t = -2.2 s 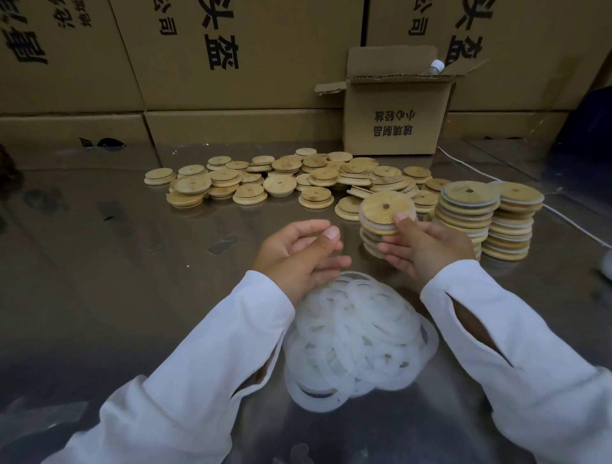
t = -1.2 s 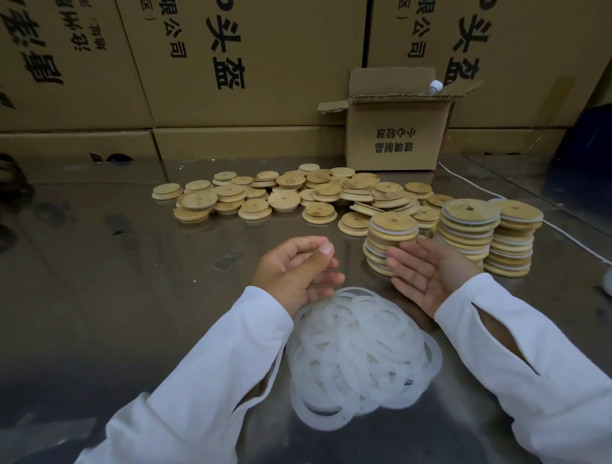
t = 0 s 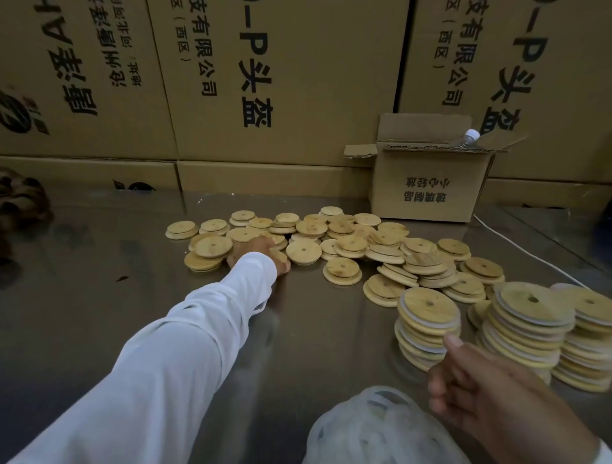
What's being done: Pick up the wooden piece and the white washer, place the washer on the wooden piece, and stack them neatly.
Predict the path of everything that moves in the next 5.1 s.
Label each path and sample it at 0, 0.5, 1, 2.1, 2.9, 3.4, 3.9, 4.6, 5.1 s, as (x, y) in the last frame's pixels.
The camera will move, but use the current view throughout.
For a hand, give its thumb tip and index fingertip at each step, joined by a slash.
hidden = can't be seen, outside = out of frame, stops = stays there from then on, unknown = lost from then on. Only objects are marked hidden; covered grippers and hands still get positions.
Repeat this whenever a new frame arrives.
round wooden lid with hole: (278, 259) (395, 342) (390, 371) (347, 374) (383, 389) (409, 399) (405, 397) (404, 397) (398, 398)
white ring washer: hidden hidden hidden hidden (396, 412) (402, 382) (398, 374) (397, 375) (393, 375)
left hand: (283, 252)/(277, 242) (406, 360)/(424, 289) (374, 347)/(363, 320) (338, 336)/(342, 318) (378, 360)/(387, 337) (391, 377)/(407, 360) (384, 371)/(403, 356) (383, 372)/(401, 359) (385, 369)/(395, 359)
right hand: (434, 337)/(454, 380) (428, 329)/(413, 356) (402, 371)/(391, 358) (401, 397)/(410, 414) (413, 376)/(422, 357) (426, 353)/(439, 346) (426, 350)/(429, 359) (424, 350)/(429, 361) (423, 347)/(425, 363)

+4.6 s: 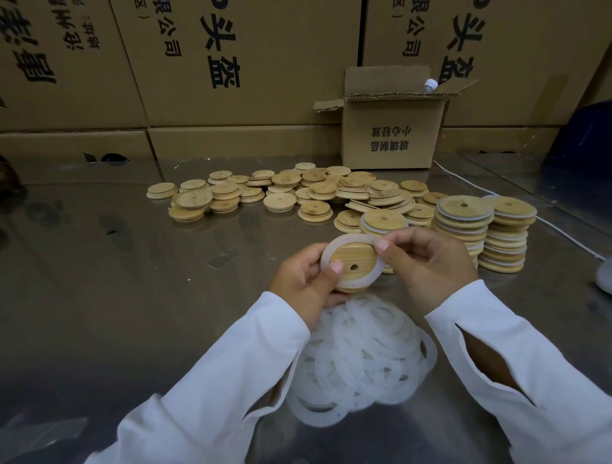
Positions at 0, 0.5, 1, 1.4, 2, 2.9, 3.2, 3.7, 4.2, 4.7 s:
round wooden lid with hole: (353, 263) (348, 263) (345, 261) (342, 253) (342, 272) (339, 280) (342, 279) (341, 276) (342, 280) (338, 273)
white ring washer: (352, 260) (348, 259) (345, 258) (342, 251) (342, 270) (338, 279) (341, 277) (341, 275) (342, 280) (339, 273)
left hand: (342, 262)/(355, 248) (343, 257)/(350, 249) (339, 255)/(350, 247) (342, 254)/(343, 247) (344, 256)/(350, 252) (343, 259)/(349, 252) (345, 258)/(353, 252) (347, 255)/(350, 248) (345, 255)/(350, 250) (339, 248)/(345, 242)
right hand: (372, 239)/(374, 242) (371, 237)/(369, 241) (368, 239)/(366, 244) (366, 242)/(366, 246) (364, 245)/(363, 254) (351, 259)/(355, 263) (360, 252)/(363, 259) (357, 252)/(361, 257) (355, 255)/(354, 263) (358, 250)/(360, 261)

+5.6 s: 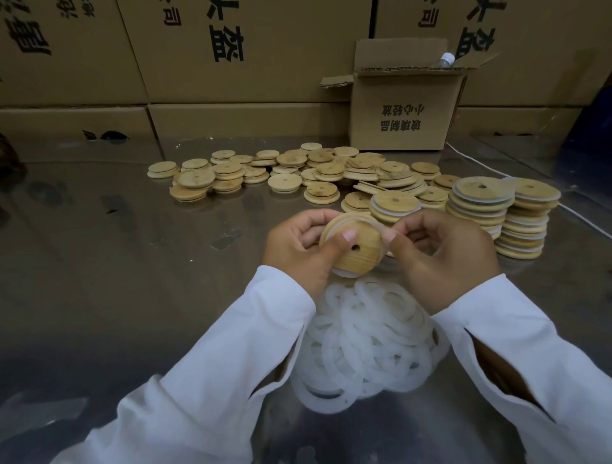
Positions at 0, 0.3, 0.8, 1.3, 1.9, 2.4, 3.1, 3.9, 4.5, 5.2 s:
round wooden lid with hole: (354, 246) (349, 243) (351, 244) (346, 241) (331, 233) (380, 176) (401, 191) stops
white ring washer: (355, 246) (350, 244) (355, 248) (349, 245) (333, 236) (380, 178) (401, 193) stops
round wooden lid with hole: (285, 183) (285, 183) (285, 183) (285, 183) (285, 183) (285, 183) (285, 183) (289, 183) (286, 170) (323, 225)
left hand: (356, 233)/(355, 218) (350, 227)/(350, 214) (348, 230)/(349, 217) (343, 228)/(344, 215) (320, 219)/(325, 211) (371, 162)/(367, 173) (357, 168)/(355, 173) (290, 186)/(273, 180) (296, 157)/(288, 171) (309, 194)/(327, 207)
right hand: (380, 227)/(385, 240) (380, 226)/(381, 235) (381, 231)/(382, 238) (375, 228)/(377, 233) (386, 212)/(376, 237) (373, 215)/(362, 249) (371, 222)/(365, 235) (361, 246)/(361, 238) (359, 254)/(360, 241) (371, 265)/(370, 277)

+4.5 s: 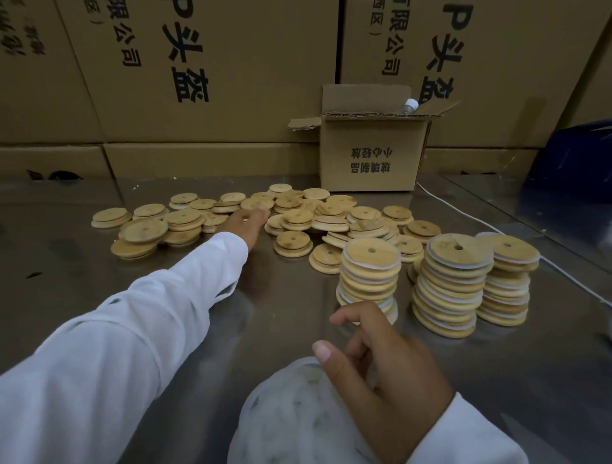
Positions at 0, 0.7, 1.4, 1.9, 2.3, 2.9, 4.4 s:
round wooden lid with hole: (249, 219) (276, 315) (275, 326) (326, 360) (329, 360) (333, 364) (325, 355)
white ring washer: hidden hidden (331, 336) (326, 347) (329, 345) (335, 345) (328, 337)
left hand: (259, 206)/(252, 219) (258, 274)/(284, 283) (275, 298)/(288, 297) (321, 323)/(340, 324) (323, 331)/(343, 324) (331, 336)/(348, 335) (321, 328)/(337, 325)
right hand: (319, 361)/(323, 332) (341, 347)/(340, 362) (352, 311)/(353, 320) (341, 310)/(343, 319) (345, 305)/(347, 315) (349, 304)/(350, 314) (350, 309)/(348, 322)

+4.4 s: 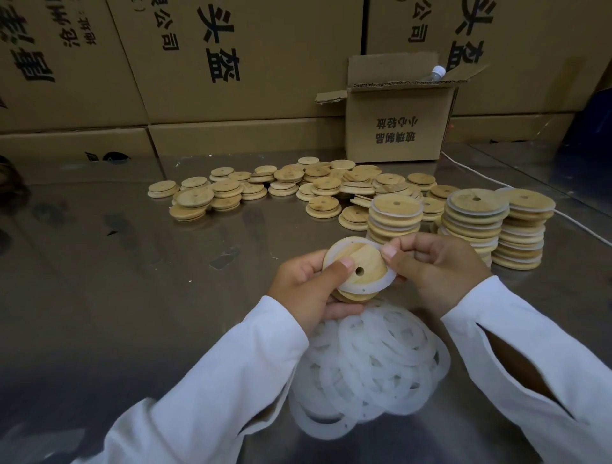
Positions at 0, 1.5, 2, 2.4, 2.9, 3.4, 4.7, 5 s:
round wooden lid with hole: (359, 270) (345, 270) (341, 268) (343, 269) (343, 273) (336, 267) (344, 274) (342, 262)
white ring washer: (360, 265) (345, 267) (341, 268) (344, 269) (343, 272) (337, 268) (344, 272) (343, 261)
left hand: (354, 258)/(368, 254) (355, 253)/(359, 255) (355, 255)/(352, 257) (362, 264)/(350, 257) (347, 262)/(353, 248) (337, 254)/(344, 246) (348, 261)/(354, 248) (347, 251)/(352, 235)
right hand: (377, 245)/(376, 252) (369, 249)/(371, 260) (364, 249)/(366, 255) (367, 248)/(369, 254) (366, 251)/(365, 259) (364, 254)/(362, 261) (365, 253)/(366, 263) (366, 247)/(366, 254)

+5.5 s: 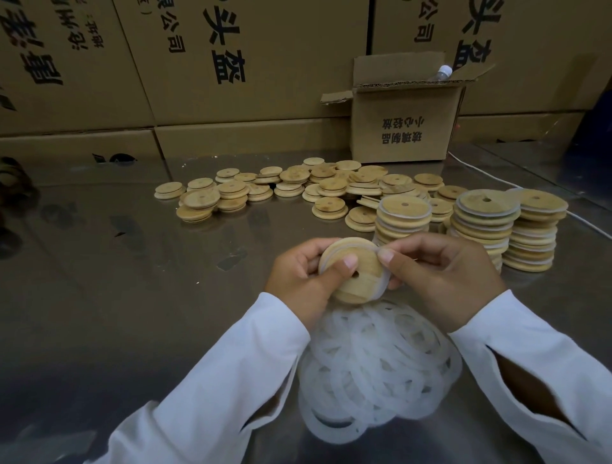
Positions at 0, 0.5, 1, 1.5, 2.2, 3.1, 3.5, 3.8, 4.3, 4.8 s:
round wooden lid with hole: (353, 272) (353, 270) (350, 279) (345, 273) (349, 262) outside (554, 196) (539, 190) stops
white ring washer: (356, 271) (353, 269) (352, 277) (345, 273) (349, 262) outside (554, 197) (538, 192) stops
left hand: (355, 259)/(360, 245) (354, 256)/(352, 243) (361, 262)/(366, 257) (357, 252)/(360, 248) (349, 250)/(356, 241) (339, 253)/(349, 250) (334, 251)/(345, 250) (335, 252)/(346, 250) (328, 230)/(335, 230) (339, 209)/(313, 191)
right hand: (376, 254)/(374, 255) (377, 251)/(377, 260) (377, 258)/(380, 268) (367, 262)/(367, 265) (364, 265)/(370, 259) outside/(611, 190) (581, 189)/(562, 210) (586, 186)/(570, 192) (472, 205)/(474, 199) (389, 263)/(370, 263)

